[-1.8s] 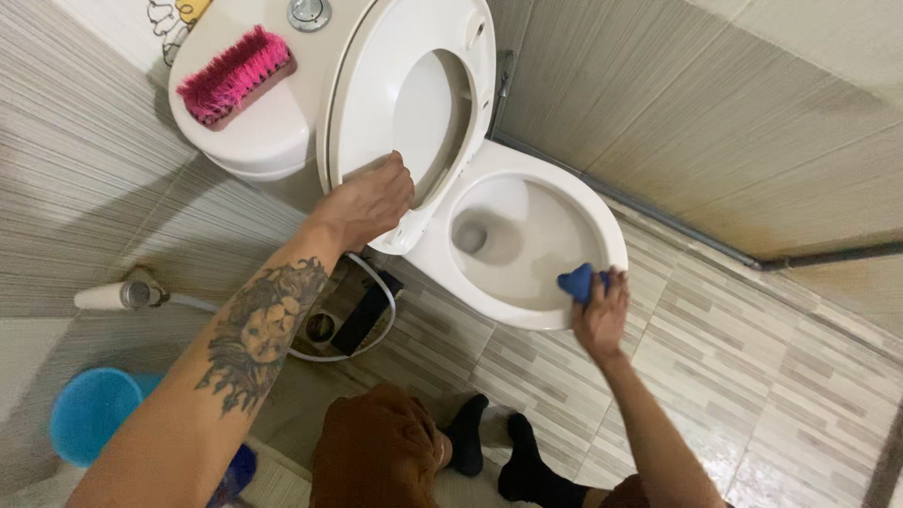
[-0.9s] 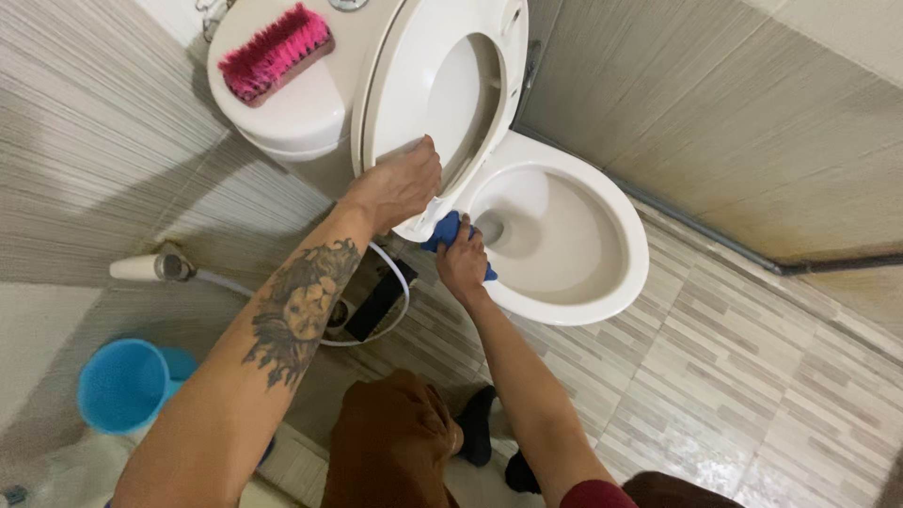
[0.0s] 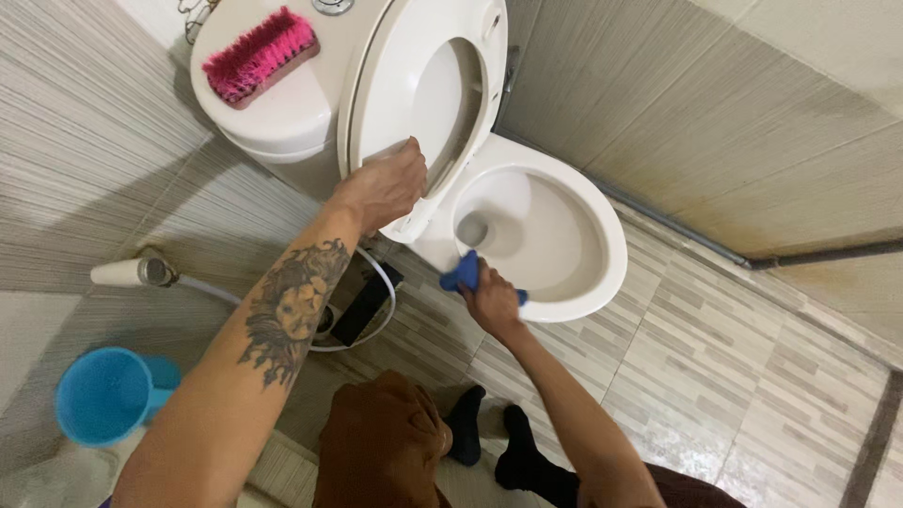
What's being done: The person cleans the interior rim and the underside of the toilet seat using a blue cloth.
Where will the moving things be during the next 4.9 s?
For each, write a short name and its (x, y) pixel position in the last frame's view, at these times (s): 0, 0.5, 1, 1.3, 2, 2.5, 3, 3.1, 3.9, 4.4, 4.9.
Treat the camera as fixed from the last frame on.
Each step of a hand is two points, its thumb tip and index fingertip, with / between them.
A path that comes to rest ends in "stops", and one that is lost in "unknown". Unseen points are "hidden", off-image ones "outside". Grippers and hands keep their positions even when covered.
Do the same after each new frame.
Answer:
blue cloth: (470, 275) (447, 234) (561, 292) (537, 296) (492, 288) (424, 222) (419, 235) (408, 240) (429, 217) (456, 194) (438, 217)
left hand: (385, 193)/(399, 172) (382, 191)/(395, 166) (384, 204)/(406, 169) (419, 211)/(443, 164) (391, 76)/(384, 8) (389, 81)/(377, 14) (387, 89)/(382, 16) (391, 92)/(386, 18) (407, 130)/(387, 20) (402, 125)/(390, 17) (399, 122)/(384, 7)
right hand: (461, 285)/(485, 257) (434, 241)/(462, 226) (550, 307)/(568, 273) (523, 312)/(545, 281) (478, 299)/(502, 270) (418, 236)/(434, 210) (413, 253)/(419, 228) (407, 259)/(417, 232) (422, 229)/(439, 205) (463, 180)/(476, 169) (443, 201)/(451, 193)

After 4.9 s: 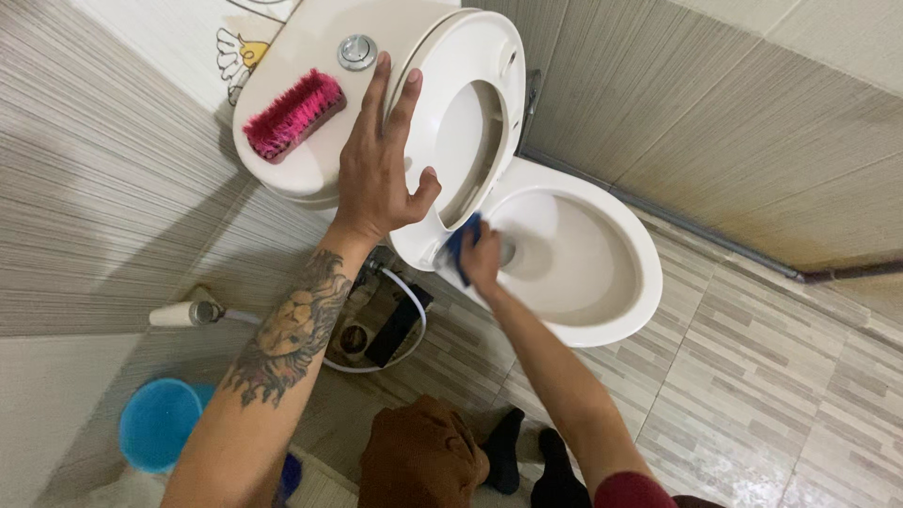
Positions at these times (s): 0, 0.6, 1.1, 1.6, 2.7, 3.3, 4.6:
blue cloth: (464, 244) (470, 233) (526, 143) (500, 194) (502, 202) (452, 256) (452, 267)
right hand: (469, 228)/(477, 220) (469, 235)/(478, 220) (525, 139)/(533, 124) (502, 186)/(509, 177) (500, 191)/(510, 180) (447, 259)/(452, 244) (450, 265)/(463, 249)

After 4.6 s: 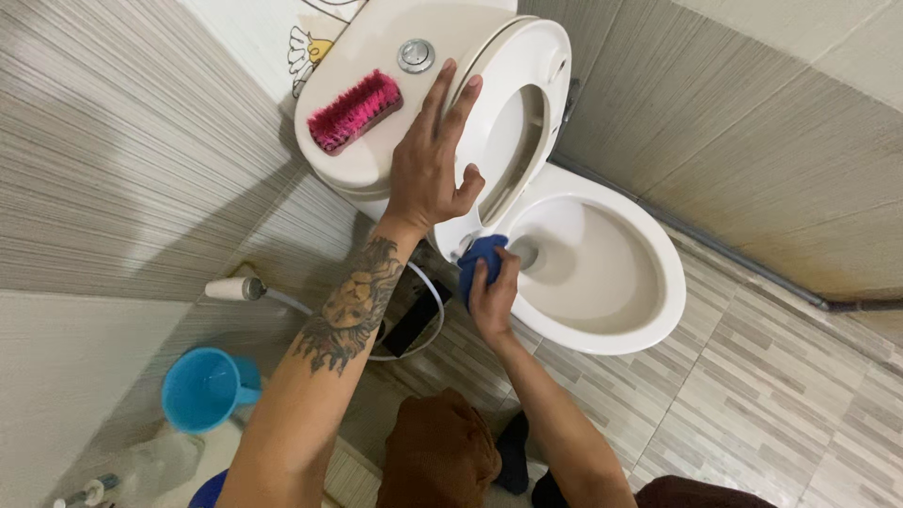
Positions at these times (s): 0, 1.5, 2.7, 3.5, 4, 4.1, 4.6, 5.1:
blue cloth: (480, 262) (453, 233) (454, 233) (455, 248) (457, 244) (452, 234) (457, 226) (458, 225)
left hand: (470, 167)/(471, 79) (448, 143)/(462, 84) (444, 149)/(460, 81) (442, 149)/(456, 81) stops
right hand: (478, 261)/(492, 247) (440, 251)/(447, 229) (439, 251)/(438, 216) (452, 251)/(461, 230) (450, 250)/(461, 224) (451, 241)/(463, 213) (455, 236)/(466, 206) (456, 232)/(467, 204)

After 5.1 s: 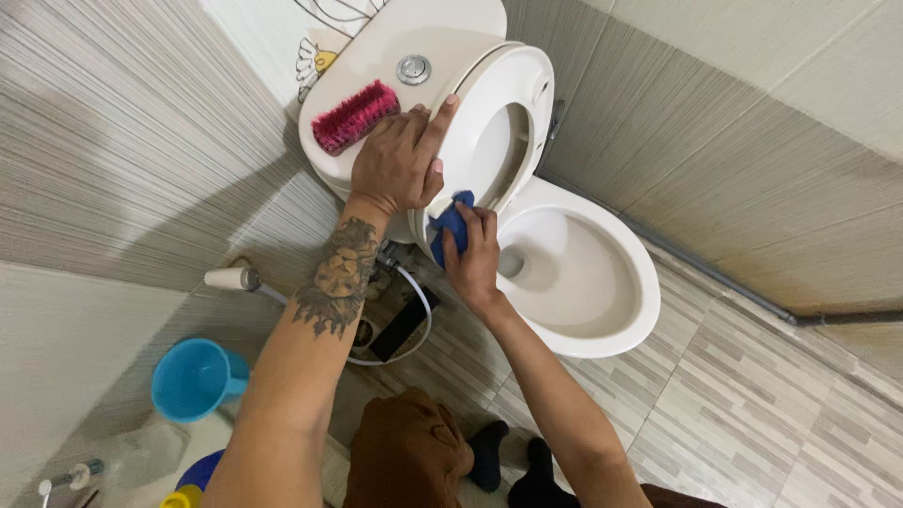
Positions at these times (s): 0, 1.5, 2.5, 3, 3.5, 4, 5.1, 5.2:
blue cloth: (450, 227) (463, 187) (500, 96) (514, 100) (517, 88) (449, 179) (539, 99) (536, 100)
right hand: (449, 234)/(459, 207) (457, 208)/(452, 178) (497, 100)/(508, 78) (526, 69)/(530, 57) (521, 62)/(535, 43) (446, 203)/(447, 173) (544, 76)/(553, 70) (536, 76)/(547, 67)

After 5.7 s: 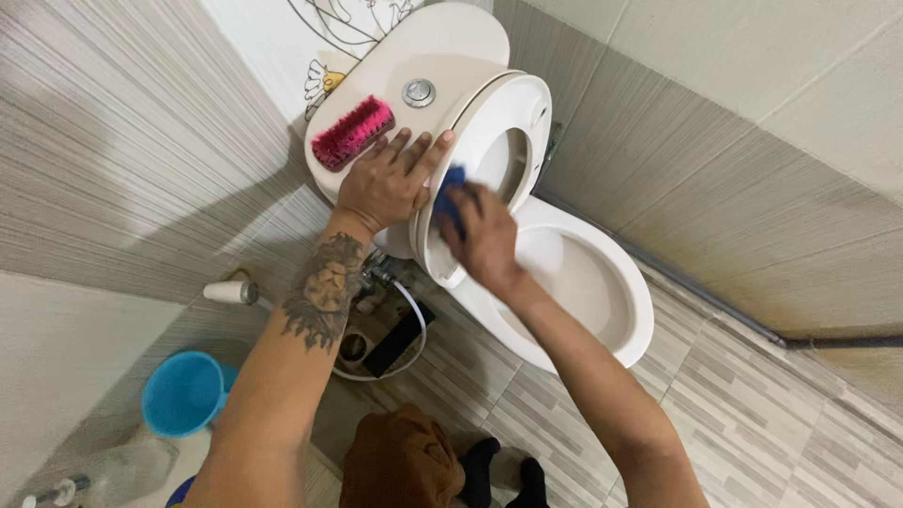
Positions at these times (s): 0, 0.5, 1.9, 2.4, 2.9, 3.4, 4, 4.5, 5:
blue cloth: (451, 199) (478, 147) (484, 139) (537, 127) (463, 186) (469, 231) (471, 228) (484, 155) (526, 122)
right hand: (444, 219)/(452, 190) (473, 149)/(486, 125) (480, 145)/(492, 117) (537, 102)/(545, 106) (457, 209)/(458, 177) (460, 242)/(472, 215) (459, 244)/(464, 218) (484, 171)/(486, 139) (529, 106)/(541, 89)

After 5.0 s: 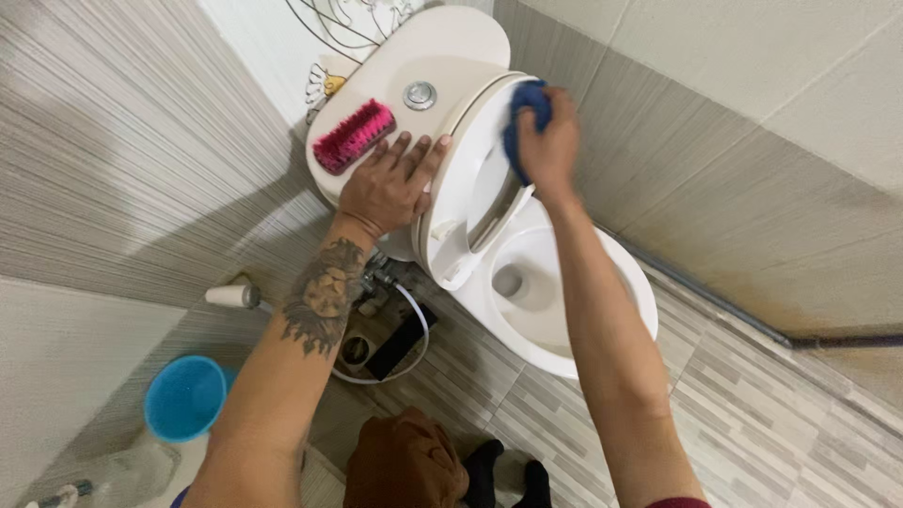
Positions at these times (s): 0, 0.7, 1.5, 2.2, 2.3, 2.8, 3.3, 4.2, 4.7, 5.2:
blue cloth: (525, 123) (519, 114) (536, 154) (535, 157) (531, 151) (528, 157) (569, 121) (549, 161) stops
right hand: (527, 107)/(539, 90) (525, 102)/(533, 81) (542, 148)/(548, 125) (539, 139)/(542, 126) (533, 137)/(536, 124) (538, 142)/(541, 124) (578, 117)/(590, 96) (546, 150)/(559, 146) stops

